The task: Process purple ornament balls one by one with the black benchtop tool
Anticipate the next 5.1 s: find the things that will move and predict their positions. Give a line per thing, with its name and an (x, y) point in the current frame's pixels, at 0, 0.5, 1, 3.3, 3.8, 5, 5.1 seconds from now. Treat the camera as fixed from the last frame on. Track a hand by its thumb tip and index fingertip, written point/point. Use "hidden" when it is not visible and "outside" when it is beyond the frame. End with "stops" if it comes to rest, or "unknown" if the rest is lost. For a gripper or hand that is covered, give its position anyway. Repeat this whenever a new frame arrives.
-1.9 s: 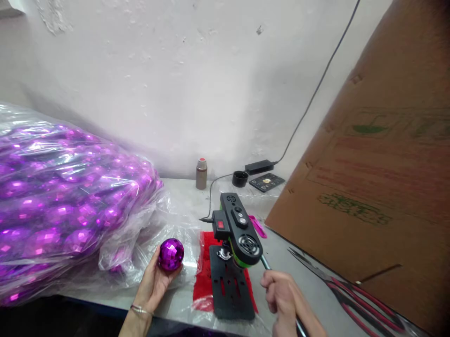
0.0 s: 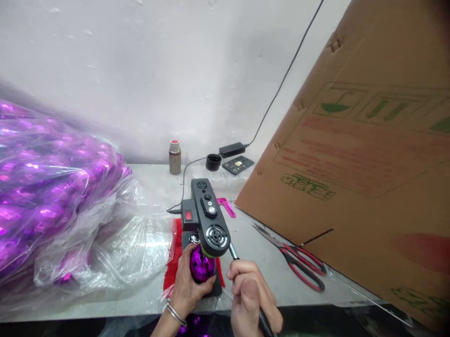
purple faceted ornament ball: hidden hidden hidden (112, 216) (176, 248) (175, 260) (177, 259)
clear plastic bag of purple balls: (51, 189) (51, 189) (51, 189) outside (42, 207) stops
metal tool lever with black grip: (253, 298) (252, 297) (250, 297) hidden hidden (258, 288) (258, 289)
left hand: (210, 274)/(195, 246) (210, 273)/(195, 245) (211, 273)/(195, 245) (83, 174)/(93, 177) (177, 254)/(169, 231) (164, 248)/(173, 248) (169, 249)/(173, 246)

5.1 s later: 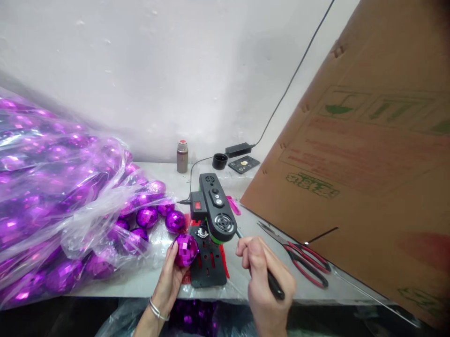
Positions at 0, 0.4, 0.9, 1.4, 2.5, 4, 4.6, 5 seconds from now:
purple faceted ornament ball: (185, 250) (200, 252) (210, 256) (209, 258) (211, 256) (212, 302) hidden hidden
purple faceted ornament ball: (175, 222) (175, 222) (175, 222) (175, 222) (175, 222) (175, 222) (179, 222) (192, 246)
metal tool lever with black grip: (262, 267) (261, 270) (263, 272) (257, 278) (254, 276) stops
left hand: (178, 240)/(181, 239) (206, 257)/(190, 235) (214, 267)/(203, 240) (216, 268)/(204, 240) (216, 268)/(205, 239) (206, 307)/(205, 289) (187, 221)/(176, 211) (190, 242)/(186, 234)
right hand: (255, 240)/(247, 274) (252, 246)/(244, 272) (251, 252)/(242, 273) (253, 260)/(240, 281) (254, 260)/(240, 282) (251, 253)/(240, 278) (247, 258)/(239, 279) (248, 257)/(240, 279)

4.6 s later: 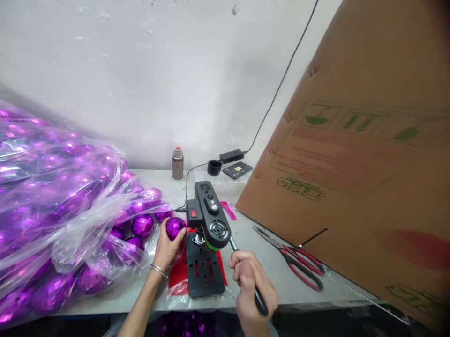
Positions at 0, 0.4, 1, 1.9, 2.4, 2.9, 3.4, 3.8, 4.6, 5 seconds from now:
purple faceted ornament ball: (176, 228) (188, 253) (195, 259) (205, 263) (193, 249) (200, 259) (206, 264) stops
metal tool lever with black grip: (250, 279) (250, 279) (257, 268) (257, 271) (257, 272) (257, 272) (256, 275) (254, 283) stops
left hand: (184, 227)/(172, 218) (187, 249)/(183, 241) (200, 264)/(182, 246) (208, 279)/(197, 247) (189, 247)/(185, 237) (203, 266)/(192, 243) (212, 274)/(196, 249) stops
right hand: (242, 262)/(235, 285) (243, 261)/(236, 284) (249, 241)/(244, 272) (250, 245)/(244, 276) (250, 246)/(242, 277) (249, 249)/(242, 277) (249, 255)/(238, 280) (247, 263)/(237, 286) (250, 265)/(236, 287) (250, 265)/(236, 287)

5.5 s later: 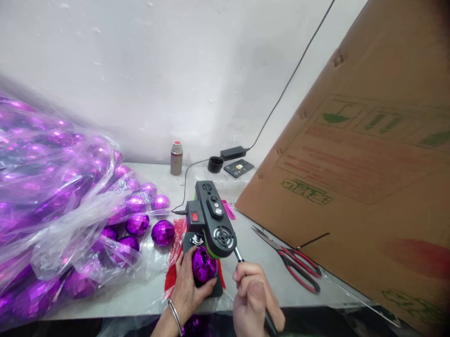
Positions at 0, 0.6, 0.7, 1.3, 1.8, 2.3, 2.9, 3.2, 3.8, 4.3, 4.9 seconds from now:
purple faceted ornament ball: (163, 234) (163, 234) (163, 234) (163, 234) (163, 234) (177, 247) (200, 267) (200, 265) (203, 266) stops
metal tool lever with black grip: (257, 299) (246, 298) (249, 293) (259, 295) (258, 294) (266, 291) (265, 291) (266, 291) (268, 290) (260, 297) (259, 296)
right hand: (254, 277)/(238, 299) (249, 284)/(231, 301) (256, 286)/(235, 303) (252, 273)/(243, 301) (252, 271)/(242, 302) (260, 260)/(250, 296) (256, 264)/(248, 296) (256, 262)/(249, 296) (257, 259)/(252, 294) (253, 272)/(242, 299) (259, 276)/(240, 299)

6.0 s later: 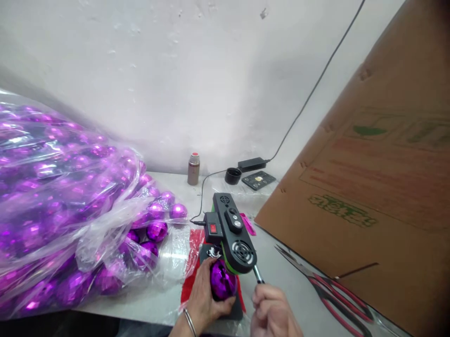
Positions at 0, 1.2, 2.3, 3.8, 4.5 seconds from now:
purple faceted ornament ball: (157, 230) (157, 230) (201, 269) (220, 282) (221, 282)
metal tool lever with black grip: (273, 307) (277, 308) (289, 317) (287, 320) (283, 327)
left hand: (227, 299)/(215, 261) (159, 252)/(158, 240) (201, 264)/(193, 252) (227, 297)/(215, 260) (228, 297)/(216, 261)
right hand: (276, 304)/(255, 325) (271, 288)/(262, 319) (276, 281)/(272, 321) (276, 290)/(265, 321) (279, 301)/(258, 321)

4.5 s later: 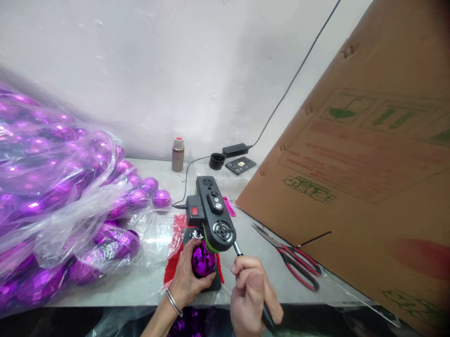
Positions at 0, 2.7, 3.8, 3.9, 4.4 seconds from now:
purple faceted ornament ball: (162, 199) (163, 216) (183, 259) (189, 259) (198, 256)
metal tool lever with black grip: (256, 293) (252, 283) (266, 283) stops
left hand: (210, 272)/(199, 242) (165, 205)/(165, 205) (187, 258)/(177, 242) (194, 262)/(181, 240) (201, 266)/(189, 239)
right hand: (254, 272)/(235, 291) (248, 263)/(237, 290) (255, 252)/(245, 286) stops

